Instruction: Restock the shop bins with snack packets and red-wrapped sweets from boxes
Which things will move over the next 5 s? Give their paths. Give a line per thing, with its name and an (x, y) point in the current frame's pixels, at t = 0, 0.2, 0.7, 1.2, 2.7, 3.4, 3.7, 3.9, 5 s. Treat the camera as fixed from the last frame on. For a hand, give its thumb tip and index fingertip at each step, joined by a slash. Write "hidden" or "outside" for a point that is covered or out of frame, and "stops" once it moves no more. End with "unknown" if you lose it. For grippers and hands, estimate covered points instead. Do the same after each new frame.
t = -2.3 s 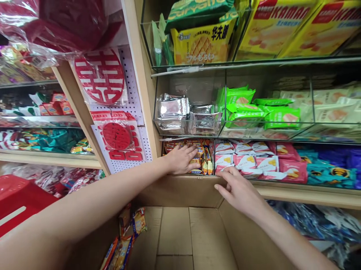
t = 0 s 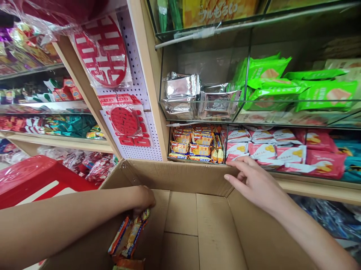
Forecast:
orange and blue snack packet: (144, 215) (160, 210) (198, 147) (198, 154) (221, 138) (214, 140) (214, 136) (213, 134) hidden
orange and blue snack packet: (137, 218) (153, 214) (190, 158) (181, 167) (180, 167) (178, 168) (178, 168) (178, 165) (187, 151)
left hand: (132, 220)/(150, 210) (147, 224)/(161, 213) (194, 157)/(197, 147) (190, 156)/(189, 159) (189, 154)/(185, 160) (187, 158)/(185, 161) (187, 156)/(185, 161) (186, 152)/(184, 159) (187, 158)/(187, 140)
right hand: (228, 174)/(226, 166) (228, 173)/(226, 165) (202, 144)/(199, 141) (205, 146)/(203, 147) (226, 140)/(234, 138) (214, 141)/(222, 143) (220, 136)/(223, 140) (218, 139)/(220, 140) (204, 150)/(206, 145)

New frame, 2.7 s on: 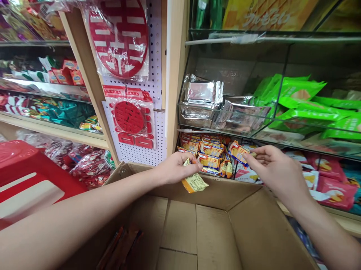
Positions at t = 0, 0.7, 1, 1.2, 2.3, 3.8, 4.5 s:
orange and blue snack packet: (240, 153) (227, 152) (227, 148) (226, 146) hidden hidden hidden
orange and blue snack packet: (193, 180) (192, 181) (191, 181) (192, 178) (206, 163) hidden hidden
left hand: (205, 167)/(198, 172) (203, 171)/(197, 173) (203, 169)/(198, 173) (203, 164)/(197, 171) (207, 173)/(205, 151) (201, 199)/(212, 186) (200, 203)/(209, 190)
right hand: (244, 155)/(251, 155) (226, 154)/(233, 156) (233, 149)/(234, 153) (230, 151)/(231, 152) (224, 165)/(224, 159) (229, 147)/(225, 146) (222, 152)/(218, 150)

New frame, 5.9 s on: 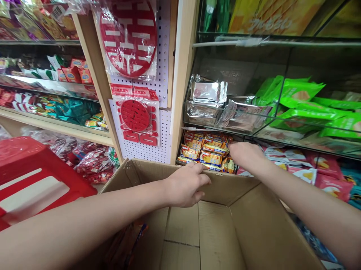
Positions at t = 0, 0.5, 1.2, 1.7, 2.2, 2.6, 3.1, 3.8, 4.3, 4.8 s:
orange and blue snack packet: (135, 240) (135, 240) (135, 240) hidden hidden hidden (162, 223) (206, 167) (213, 166) (216, 167)
left hand: (203, 196)/(210, 185) (204, 196)/(210, 187) (202, 194)/(209, 187) (205, 183)/(211, 182) (205, 188)/(210, 184) (207, 190)/(211, 185) (211, 165)/(214, 167) (204, 151)/(203, 154) (223, 171)/(218, 165) (213, 177)/(208, 167)
right hand: (236, 152)/(233, 154) (216, 146)/(214, 141) (220, 146)/(218, 145) (143, 257)/(140, 251) unknown

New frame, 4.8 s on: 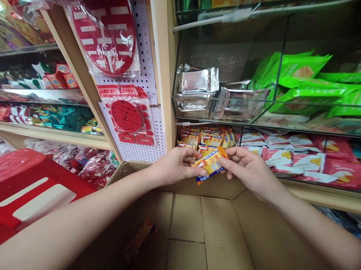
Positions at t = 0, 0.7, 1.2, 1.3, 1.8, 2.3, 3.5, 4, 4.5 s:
orange and blue snack packet: (211, 164) (214, 134) (206, 135) (205, 135) (205, 138) (206, 139) hidden hidden hidden
left hand: (208, 174)/(204, 163) (197, 161)/(197, 162) (196, 160)/(193, 164) (195, 160)/(193, 164) (195, 160)/(191, 164) (195, 160)/(191, 164) (194, 160)/(191, 164) (196, 159)/(194, 162) (195, 161)/(193, 165)
right hand: (218, 161)/(220, 159) (217, 134)/(219, 134) (201, 126)/(199, 123) (201, 126)/(199, 122) (200, 126)/(198, 120) (202, 130)/(200, 128) (205, 136)/(203, 136) (174, 238)/(175, 241) (144, 246)/(145, 241)

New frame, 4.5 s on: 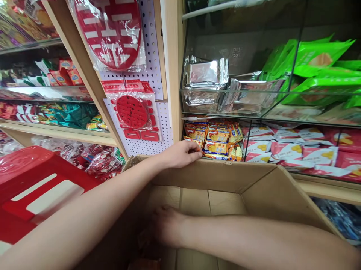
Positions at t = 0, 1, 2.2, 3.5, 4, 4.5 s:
orange and blue snack packet: (147, 235) (212, 152) (213, 144) hidden hidden hidden
left hand: (204, 155)/(201, 159) (212, 161)/(211, 140) (208, 159)/(208, 156) (209, 157)/(208, 160) stops
right hand: (154, 237)/(155, 232) (224, 165)/(225, 141) (206, 126)/(208, 124) outside/(153, 255) outside outside

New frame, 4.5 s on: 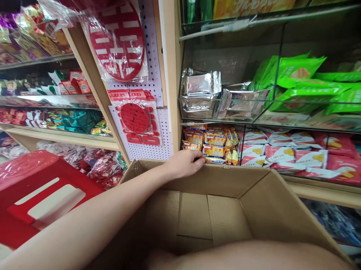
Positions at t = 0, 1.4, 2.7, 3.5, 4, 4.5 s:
bunch of orange snack packets: hidden (211, 155) (217, 149) (216, 154) (221, 181) (217, 162)
left hand: (205, 160)/(205, 164) (211, 159)/(210, 135) (206, 145)/(203, 140) (208, 150)/(207, 138) (214, 170)/(213, 165) (213, 157)/(206, 149)
right hand: outside (222, 163)/(221, 140) (222, 163)/(223, 144) (233, 155)/(220, 147) (241, 194)/(236, 180) (232, 156)/(232, 154)

